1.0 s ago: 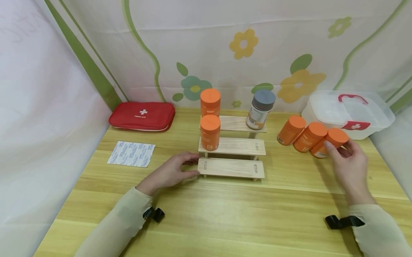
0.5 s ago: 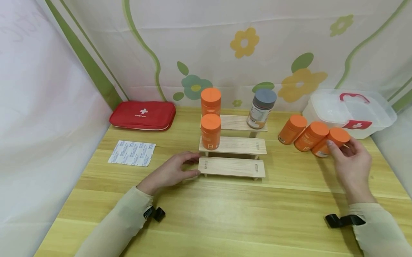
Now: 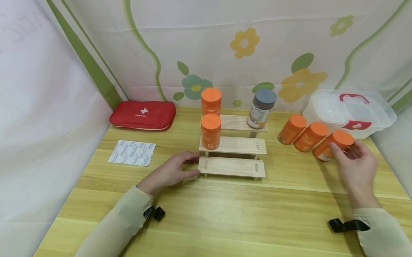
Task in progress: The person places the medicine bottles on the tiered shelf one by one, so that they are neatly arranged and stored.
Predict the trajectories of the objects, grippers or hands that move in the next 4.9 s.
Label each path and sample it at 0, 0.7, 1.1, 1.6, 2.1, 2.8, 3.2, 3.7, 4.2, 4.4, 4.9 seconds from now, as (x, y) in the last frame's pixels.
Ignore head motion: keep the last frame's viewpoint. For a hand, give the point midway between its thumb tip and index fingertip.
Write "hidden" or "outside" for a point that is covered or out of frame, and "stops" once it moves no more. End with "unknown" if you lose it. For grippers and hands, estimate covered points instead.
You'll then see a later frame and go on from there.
orange medicine bottle: (333, 145) (341, 144) (335, 143) (323, 140) (309, 137) (289, 133) (271, 134) (262, 134) stops
right hand: (342, 141) (350, 141) (345, 141) (333, 139) (319, 136) (297, 131) (280, 132) (267, 131) (264, 130) (264, 130) (273, 131)

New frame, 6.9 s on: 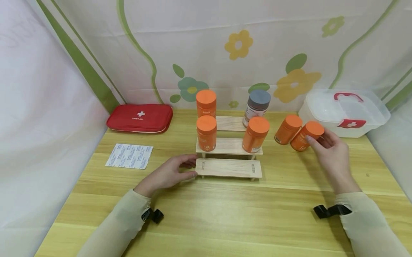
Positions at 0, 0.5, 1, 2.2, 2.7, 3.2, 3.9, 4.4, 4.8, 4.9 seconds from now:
orange medicine bottle: (307, 136) (307, 136) (307, 137) (311, 145) (298, 152) (281, 158) (255, 159) (236, 157) (224, 157) (220, 157)
right hand: (315, 131) (314, 132) (317, 133) (324, 145) (312, 153) (294, 159) (264, 161) (245, 159) (231, 158) (226, 158)

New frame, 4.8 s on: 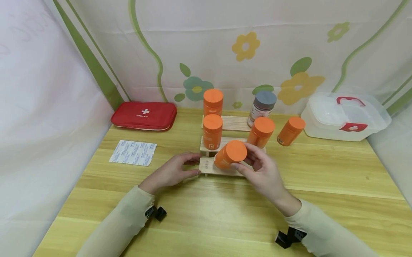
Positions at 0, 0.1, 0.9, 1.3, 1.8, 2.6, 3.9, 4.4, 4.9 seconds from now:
orange medicine bottle: (230, 155) (226, 156) (213, 156) stops
right hand: (237, 156) (232, 157) (215, 155) (214, 154) (213, 154) (228, 155) (304, 146) (309, 134) (304, 128)

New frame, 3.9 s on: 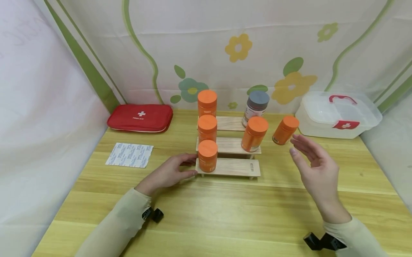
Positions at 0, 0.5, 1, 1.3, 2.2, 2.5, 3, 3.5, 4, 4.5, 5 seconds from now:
orange medicine bottle: (285, 130) (285, 130) (286, 131) (285, 130) (285, 131) (287, 132) (292, 132) (298, 137) (294, 144) (276, 152) (258, 158)
right hand: (297, 144) (302, 133) (298, 127) (294, 124) (293, 125) (296, 126) (302, 129) (310, 137) (308, 146) (289, 155) (267, 159)

